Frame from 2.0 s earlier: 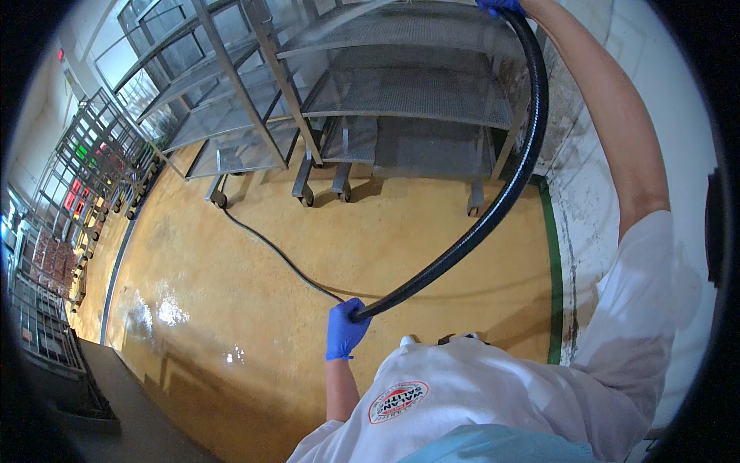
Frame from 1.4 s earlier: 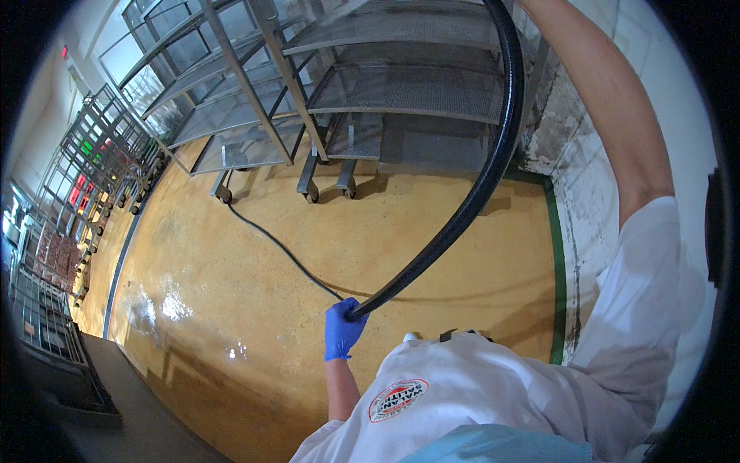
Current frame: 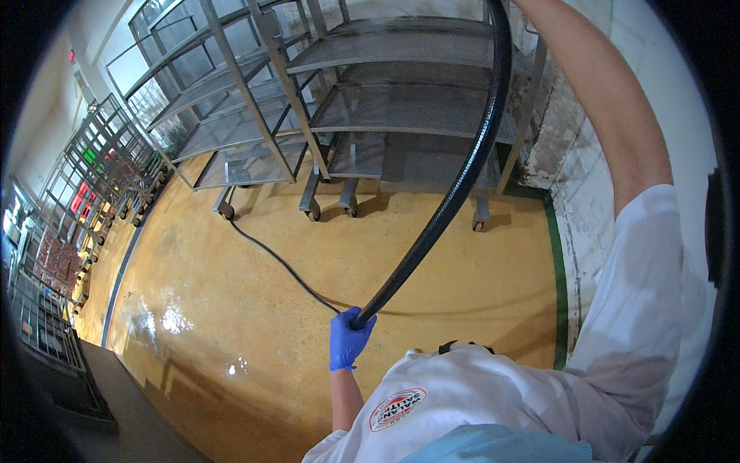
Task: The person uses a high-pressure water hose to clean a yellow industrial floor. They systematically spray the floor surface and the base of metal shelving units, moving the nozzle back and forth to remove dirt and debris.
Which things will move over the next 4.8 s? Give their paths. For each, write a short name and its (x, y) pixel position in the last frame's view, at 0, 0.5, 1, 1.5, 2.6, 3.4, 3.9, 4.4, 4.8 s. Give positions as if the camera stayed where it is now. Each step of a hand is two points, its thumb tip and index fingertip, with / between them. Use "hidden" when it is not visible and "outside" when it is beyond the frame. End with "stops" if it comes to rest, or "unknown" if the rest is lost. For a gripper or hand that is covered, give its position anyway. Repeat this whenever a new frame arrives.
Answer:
black water hose: (465, 182) (503, 192) (503, 191) (498, 191) (509, 222) (500, 344) (468, 364) (469, 373) (471, 332)
left hand: (376, 317)/(366, 321) (392, 310)/(381, 315) (394, 311)/(384, 316) (392, 312)/(381, 318) (386, 331)/(379, 332) (407, 375)/(403, 375) (390, 397)/(390, 398) (401, 399)/(397, 404) (397, 354)/(396, 356)
right hand: outside outside/(536, 2) outside/(532, 2) outside/(524, 3) (524, 31)/(525, 35) (555, 273)/(555, 281) (509, 315)/(508, 321) (498, 305)/(498, 309) (497, 267)/(495, 270)

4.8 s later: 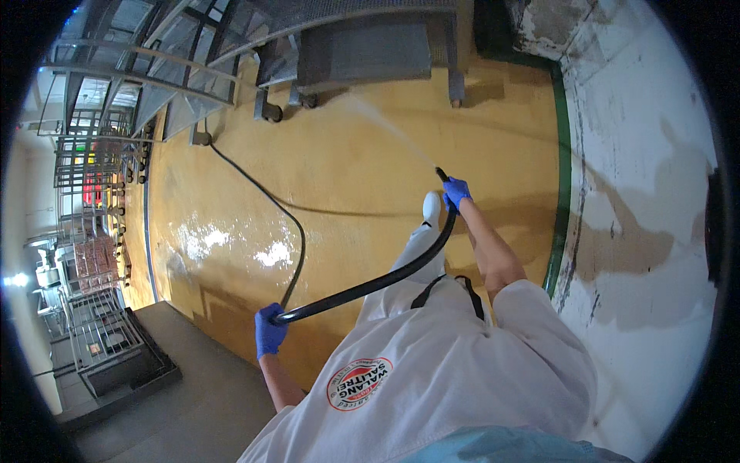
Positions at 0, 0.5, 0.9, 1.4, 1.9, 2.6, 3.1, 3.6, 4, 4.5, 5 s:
black water hose: (377, 285) (379, 236) (447, 200) (533, 162) (548, 159) (552, 115) (550, 110) (551, 101) (544, 147) (536, 162) (529, 159)
left hand: (286, 315)/(281, 320) (285, 269)/(281, 271) (341, 230)/(332, 235) (430, 187)/(428, 185) (442, 183)/(439, 181) (464, 159)/(462, 156) (464, 164)/(460, 161) (463, 151)/(462, 147) (452, 170)/(449, 167) (445, 188)/(440, 185) (433, 197)/(431, 194)
right hand: (444, 184)/(442, 187) (422, 142)/(419, 143) (498, 143)/(498, 146) (546, 95)/(544, 95) (551, 81)/(546, 76) (556, 49)/(551, 47) (546, 34)/(539, 29) (549, 25)/(542, 22) (534, 61)/(527, 60) (521, 73)/(513, 68) (517, 66)/(511, 63)

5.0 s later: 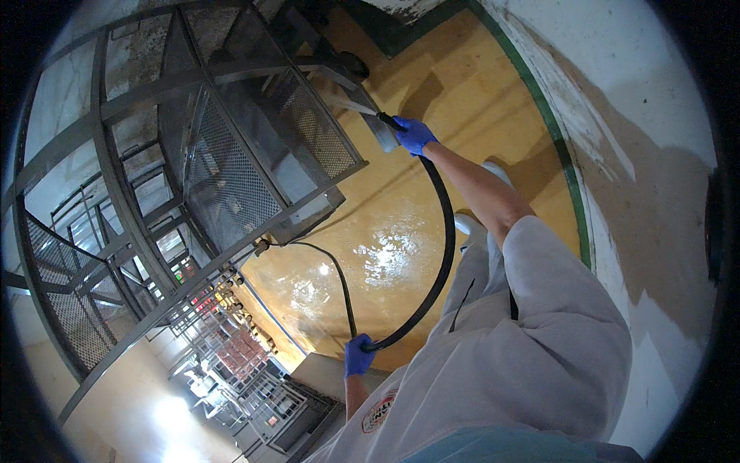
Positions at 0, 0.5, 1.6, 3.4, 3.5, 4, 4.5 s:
black water hose: (445, 266) (451, 278) (458, 363) (424, 337) (424, 337) (428, 359) (428, 392)
left hand: (374, 343)/(368, 348) (382, 349)/(374, 354) (406, 391)/(402, 396) (421, 366)/(421, 369) (421, 366)/(420, 369) (420, 380)/(418, 384) (401, 419)/(398, 423)
right hand: (398, 132)/(392, 125) (411, 150)/(402, 144) (421, 267)/(416, 252) (364, 254)/(365, 255) (365, 254)/(366, 255) (392, 278)/(392, 273) (403, 300)/(405, 301)

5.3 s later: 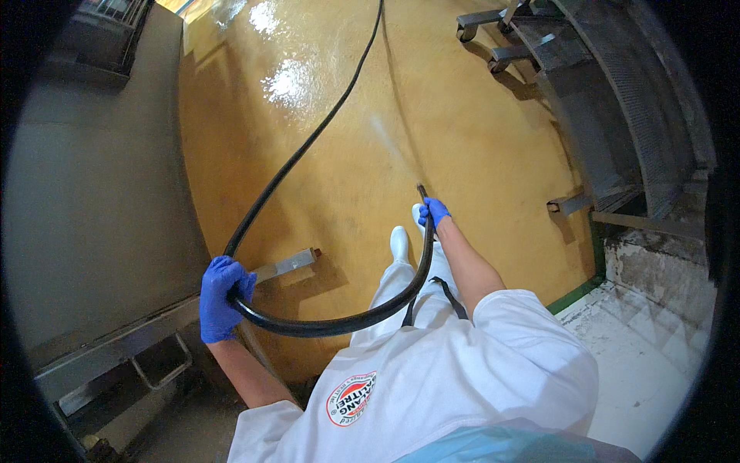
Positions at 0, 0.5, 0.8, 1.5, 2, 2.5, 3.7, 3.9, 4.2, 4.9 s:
black water hose: (364, 321) (372, 323) (387, 299) (431, 267) (476, 219) (481, 164) (399, 59) (418, 86) (443, 97) (456, 103)
left hand: (251, 277)/(238, 284) (268, 290)/(255, 296) (276, 286)/(267, 291) (319, 244)/(309, 245) (364, 203)/(356, 202) (357, 138)/(348, 134) (292, 59)/(288, 55) (319, 70)/(312, 67) (346, 86)/(339, 82) (361, 111)/(355, 107)
right hand: (424, 198)/(424, 202) (430, 196)/(430, 200) (478, 195)/(476, 198) (506, 161)/(505, 162) (531, 136)/(530, 136) (531, 100)/(530, 101) (477, 52)/(478, 54) (503, 91)/(506, 91) (515, 93)/(524, 94) (510, 75)/(517, 76)

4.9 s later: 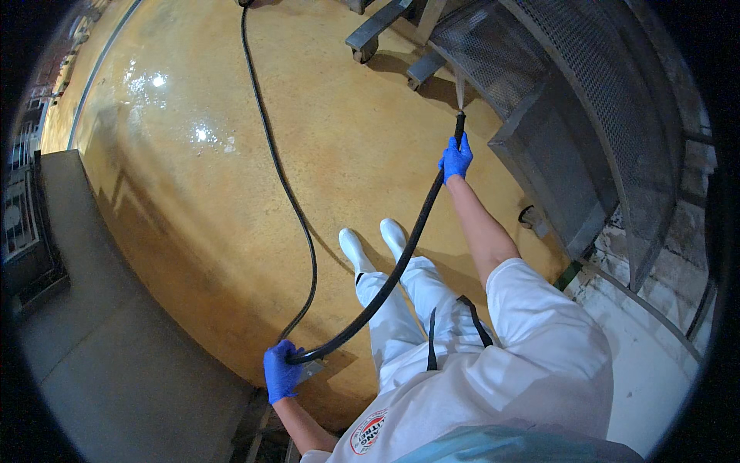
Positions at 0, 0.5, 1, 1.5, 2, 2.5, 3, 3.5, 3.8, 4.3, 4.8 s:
black water hose: (393, 280) (406, 281) (407, 302) (406, 303) (408, 280) (423, 274) (408, 302) (294, 321) (219, 265) (216, 197) (247, 152)
left hand: (299, 352)/(292, 357) (318, 330)/(309, 334) (321, 340)/(315, 341) (320, 335)/(313, 337) (336, 307)/(332, 306) (352, 300)/(350, 299) (322, 323)/(315, 328) (204, 346)/(200, 354) (149, 320)/(143, 327) (139, 266)/(133, 270) (158, 244)/(152, 243)
right hand: (451, 140)/(460, 131) (486, 171)/(492, 165) (490, 193)/(498, 185) (487, 201)/(494, 193) (497, 188)/(503, 180) (509, 187)/(514, 179) (484, 200)/(483, 204) (364, 198)/(364, 206) (316, 153)/(318, 162) (342, 88)/(344, 97) (376, 56)/(378, 64)

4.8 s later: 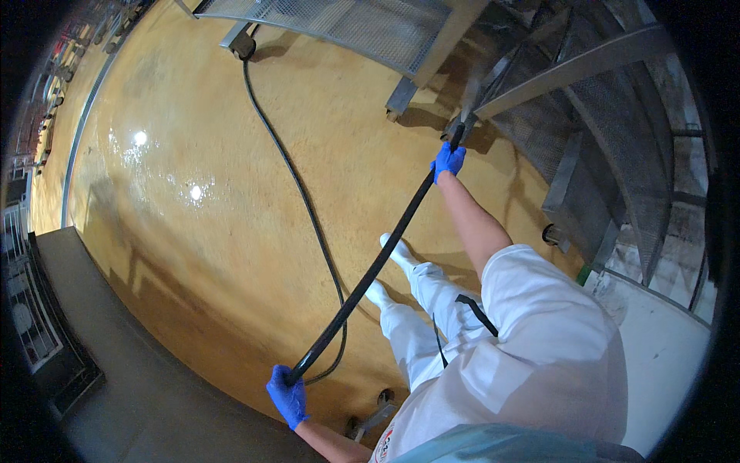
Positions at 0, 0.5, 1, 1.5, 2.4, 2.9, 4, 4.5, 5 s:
black water hose: (370, 275) (422, 288) (441, 339) (454, 399) (482, 421) (484, 419) (398, 434) (336, 428) (319, 432)
left hand: (295, 376)/(291, 378) (320, 363)/(313, 371) (345, 388)/(338, 398) (381, 453)/(376, 461) outside (441, 459)/(442, 462) (370, 460)/outside (326, 458)/outside (311, 458)/outside
right hand: (446, 143)/(449, 150) (465, 159)/(467, 165) (470, 212)/(471, 216) (456, 280)/(458, 285) (441, 325)/(444, 330) (416, 371)/(422, 374) (312, 404)/(317, 407) (249, 379)/(254, 380) (229, 374)/(233, 376)

